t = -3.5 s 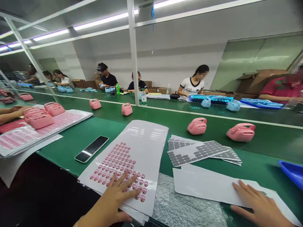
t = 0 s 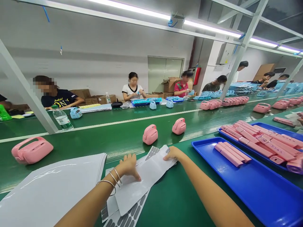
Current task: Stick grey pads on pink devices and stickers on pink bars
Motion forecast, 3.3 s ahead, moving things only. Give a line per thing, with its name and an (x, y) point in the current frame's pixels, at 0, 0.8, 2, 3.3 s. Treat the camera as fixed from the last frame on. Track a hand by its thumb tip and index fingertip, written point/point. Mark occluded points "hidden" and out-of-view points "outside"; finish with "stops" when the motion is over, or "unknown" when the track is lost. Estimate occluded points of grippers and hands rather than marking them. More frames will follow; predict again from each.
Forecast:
white backing sheet: (143, 178) (161, 187) (155, 184) (162, 176)
stack of grey pad sheets: (139, 194) (156, 183) (148, 199) (168, 182)
left hand: (139, 175)/(136, 162) (143, 192)/(151, 182) (135, 226)/(138, 172) (161, 181)/(160, 174)
right hand: (164, 152)/(165, 151) (185, 179)/(188, 175) (179, 169)/(172, 171) (183, 188)/(180, 187)

